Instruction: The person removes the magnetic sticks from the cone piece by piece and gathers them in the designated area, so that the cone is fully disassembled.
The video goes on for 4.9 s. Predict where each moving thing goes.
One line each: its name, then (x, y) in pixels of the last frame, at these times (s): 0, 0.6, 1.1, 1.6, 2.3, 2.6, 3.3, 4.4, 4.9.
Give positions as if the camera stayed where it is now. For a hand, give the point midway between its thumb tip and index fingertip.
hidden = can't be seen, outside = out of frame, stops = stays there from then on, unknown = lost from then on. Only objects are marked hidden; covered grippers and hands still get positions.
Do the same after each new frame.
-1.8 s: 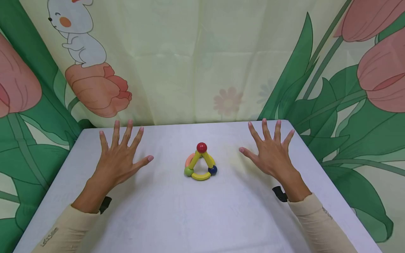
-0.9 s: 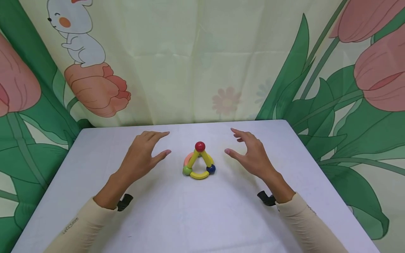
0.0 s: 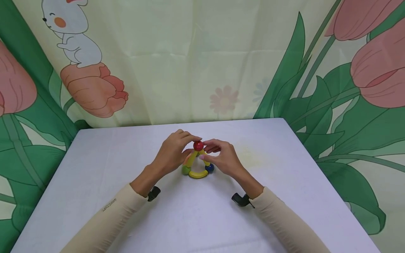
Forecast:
red magnetic ball: (198, 145) (198, 146) (196, 144) (187, 141) (163, 141) (154, 141) (143, 142) stops
left hand: (199, 147) (199, 146) (198, 146) (188, 143) (164, 143) (155, 143) (144, 143) stops

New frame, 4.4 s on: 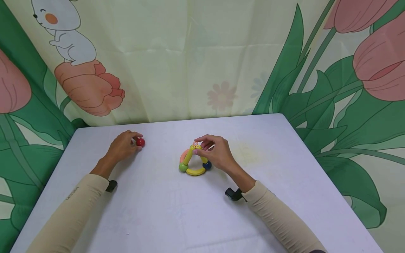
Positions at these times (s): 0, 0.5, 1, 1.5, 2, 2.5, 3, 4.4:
straight yellow magnetic stick: (189, 156) (189, 156) (189, 156) (189, 156) (188, 155) (186, 156) (183, 156) (167, 170)
left hand: (143, 143) (143, 144) (143, 142) (173, 144) (193, 150) (192, 151) (189, 150) (158, 173)

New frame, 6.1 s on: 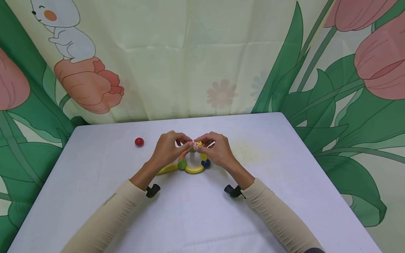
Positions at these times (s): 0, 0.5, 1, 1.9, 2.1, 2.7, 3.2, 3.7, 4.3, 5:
straight pink magnetic stick: (194, 144) (193, 149) (193, 155) (194, 159) stops
straight yellow magnetic stick: (203, 153) (203, 152) (204, 152) (207, 152) (209, 152) (217, 153) (221, 158) stops
left hand: (194, 144) (195, 151) (194, 162) (196, 167) (196, 167) (196, 168) (196, 168) (196, 168) (185, 164) (172, 169)
right hand: (196, 145) (199, 145) (201, 145) (206, 146) (209, 146) (222, 150) (229, 158) (229, 163) (217, 159) (189, 164)

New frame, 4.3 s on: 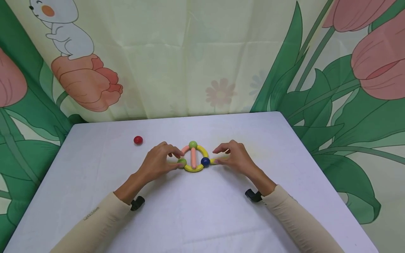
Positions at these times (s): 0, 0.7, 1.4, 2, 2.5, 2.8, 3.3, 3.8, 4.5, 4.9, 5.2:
straight yellow magnetic stick: hidden (166, 167) (166, 166) (157, 164) (144, 164) (139, 164) (127, 167) (118, 171) stops
left hand: (184, 163) (171, 167) (170, 169) (159, 166) (145, 166) (140, 166) (130, 169) (122, 174) (128, 169) (154, 160) (173, 160)
right hand: (216, 158) (189, 162) (182, 165) (182, 164) (182, 164) (182, 164) (183, 164) (183, 164) (184, 159) (191, 149) (195, 145)

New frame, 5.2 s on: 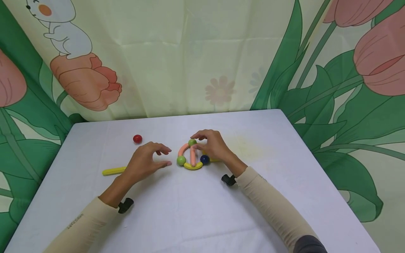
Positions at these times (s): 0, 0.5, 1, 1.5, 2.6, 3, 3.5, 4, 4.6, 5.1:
straight pink magnetic stick: (193, 156) (193, 156) (194, 156) (189, 155) (183, 152) (182, 151) (180, 151) (171, 153) (148, 154) (129, 157)
left hand: (172, 158) (190, 160) (196, 161) (190, 158) (181, 155) (181, 155) (176, 154) (166, 155) (142, 157) (123, 160)

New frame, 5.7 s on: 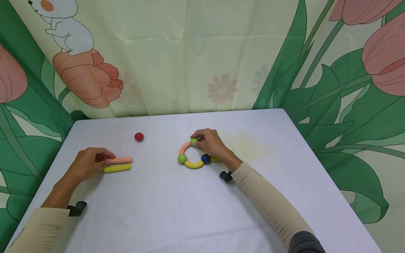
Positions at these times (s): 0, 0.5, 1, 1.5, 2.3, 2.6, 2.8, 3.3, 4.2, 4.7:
straight yellow magnetic stick: (216, 159) (216, 159) (216, 159) (216, 159) (216, 159) (216, 159) (221, 159) (221, 160) (241, 156) (252, 154)
left hand: (113, 161) (113, 163) (117, 159) (144, 154) (193, 157) (203, 160) (207, 161) stops
right hand: (195, 141) (195, 141) (195, 142) (197, 142) (213, 152) (217, 159) (218, 161) (219, 162) (239, 158) (250, 155)

